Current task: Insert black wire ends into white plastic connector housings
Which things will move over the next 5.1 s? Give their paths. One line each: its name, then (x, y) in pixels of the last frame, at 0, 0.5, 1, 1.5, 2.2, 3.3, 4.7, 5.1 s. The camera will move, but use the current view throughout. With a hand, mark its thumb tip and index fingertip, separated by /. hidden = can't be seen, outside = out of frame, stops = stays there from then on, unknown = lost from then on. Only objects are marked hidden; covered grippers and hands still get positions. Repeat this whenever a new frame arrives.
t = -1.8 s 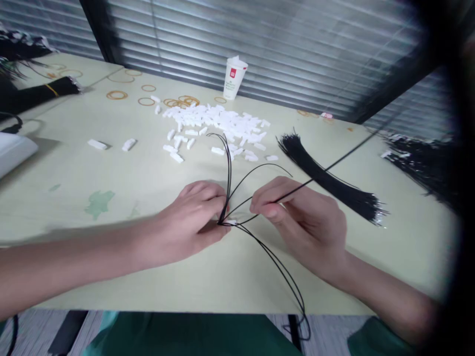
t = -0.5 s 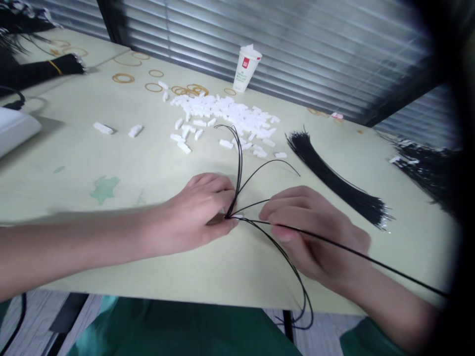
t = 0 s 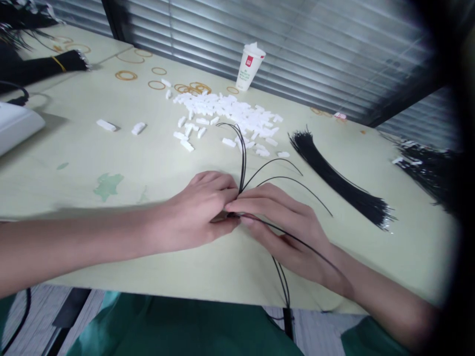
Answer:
white connector housing with black wires: (237, 214) (230, 215) (240, 213) (240, 209) (229, 158) (234, 205) stops
thin black wire: (304, 244) (286, 270) (327, 256) (287, 143) hidden hidden hidden hidden
thin black wire: hidden hidden hidden hidden hidden (465, 103) (403, 143) (391, 176)
left hand: (237, 217)/(237, 216) (234, 217)/(232, 216) (238, 209)/(235, 217) (246, 204)/(244, 209) (222, 155)/(227, 158) (236, 206)/(226, 211) stops
right hand: (249, 223)/(228, 213) (248, 231)/(229, 227) (272, 214)/(245, 224) (311, 154)/(299, 141) (320, 166)/(322, 165) outside (328, 165)/(314, 179) (283, 186)/(285, 184)

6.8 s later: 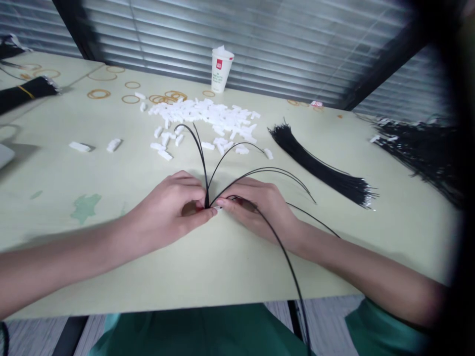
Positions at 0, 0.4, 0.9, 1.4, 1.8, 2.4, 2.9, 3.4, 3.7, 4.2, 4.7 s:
white connector housing with black wires: (217, 209) (215, 209) (216, 198) (216, 201) (218, 207) stops
thin black wire: (285, 252) (279, 145) hidden hidden hidden hidden hidden hidden hidden hidden hidden
thin black wire: hidden hidden hidden (335, 124) (304, 136) (286, 117) (284, 117) (275, 115) (275, 116) (254, 134) (224, 132)
left hand: (217, 209)/(210, 215) (218, 209)/(204, 218) (218, 197)/(202, 206) (216, 199)/(204, 208) (219, 204)/(202, 214) (217, 206)/(205, 214) stops
right hand: (223, 203)/(220, 208) (281, 144)/(267, 147) unknown

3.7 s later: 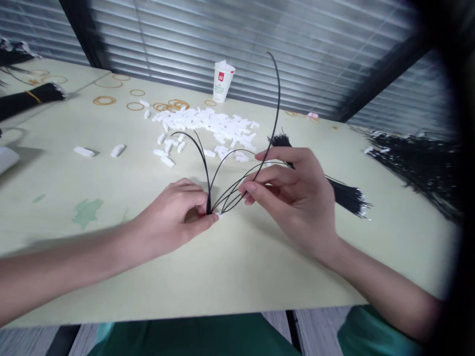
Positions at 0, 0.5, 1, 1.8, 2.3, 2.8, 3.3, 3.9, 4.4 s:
white connector housing with black wires: (218, 215) (219, 216) (218, 216) (219, 216) (219, 216) (218, 216) (218, 217) (219, 216) (217, 199)
thin black wire: (275, 131) (255, 146) (227, 142) (314, 212) (319, 228) (287, 263) (258, 273) (322, 223) (278, 265)
left hand: (218, 214)/(207, 221) (217, 214)/(209, 220) (218, 214)/(207, 221) (218, 214)/(208, 221) (217, 215)/(208, 222) (216, 215)/(208, 223) (218, 215)/(205, 223) (217, 218)/(209, 222) (212, 205)/(201, 211)
right hand: (250, 190)/(261, 162) (235, 200)/(238, 167) (225, 205)/(233, 210) (226, 202)/(232, 209) (226, 203)/(233, 208) (225, 207)/(234, 215) (227, 211)/(238, 220) (222, 209)/(225, 214) (226, 213)/(245, 215)

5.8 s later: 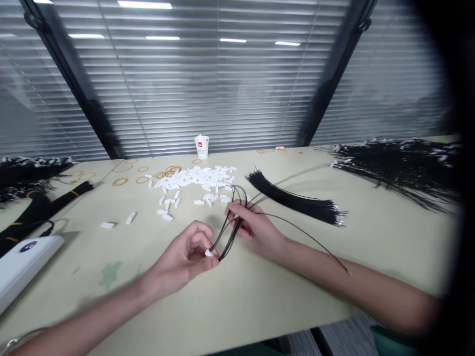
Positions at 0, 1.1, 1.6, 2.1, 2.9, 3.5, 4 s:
thin black wire: hidden hidden hidden (301, 157) (282, 224) (276, 246) (258, 272)
left hand: (220, 258)/(212, 243) (206, 246)/(210, 246) (205, 252)/(209, 252) (207, 257)/(209, 249) (207, 256)/(209, 259) (205, 261)/(209, 251) (205, 261)/(208, 252)

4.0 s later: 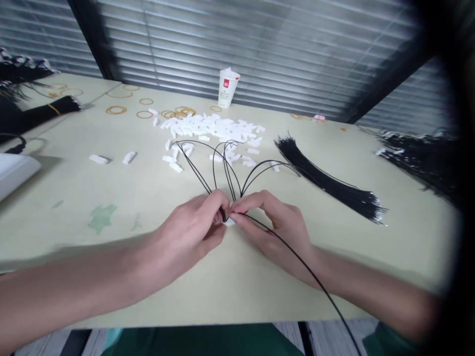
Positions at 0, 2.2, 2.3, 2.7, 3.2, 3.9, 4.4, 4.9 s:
thin black wire: (301, 260) (195, 265) (192, 268) (194, 267) (194, 270) (201, 271) (208, 268) (202, 273)
thin black wire: hidden hidden (317, 165) (371, 120) (372, 155) (342, 165) (146, 172) (255, 247)

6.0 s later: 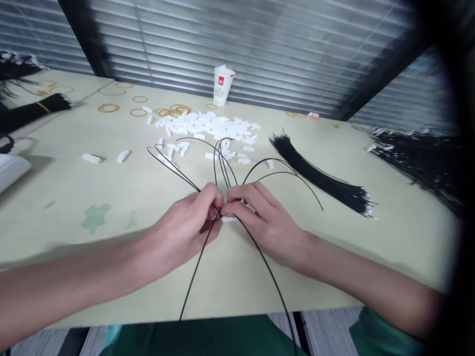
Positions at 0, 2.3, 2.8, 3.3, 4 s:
thin black wire: (195, 270) (182, 268) (183, 268) (183, 269) (189, 269)
thin black wire: (267, 267) (248, 269) (253, 272) (258, 270) (269, 276)
thin black wire: hidden (316, 165) (318, 168) (320, 171) (256, 167)
left hand: (222, 205)/(218, 209) (220, 228)/(225, 228) (214, 226)/(223, 225) (218, 225)/(228, 224) (216, 223)/(222, 220)
right hand: (238, 208)/(224, 216) (363, 193)/(358, 194) unknown

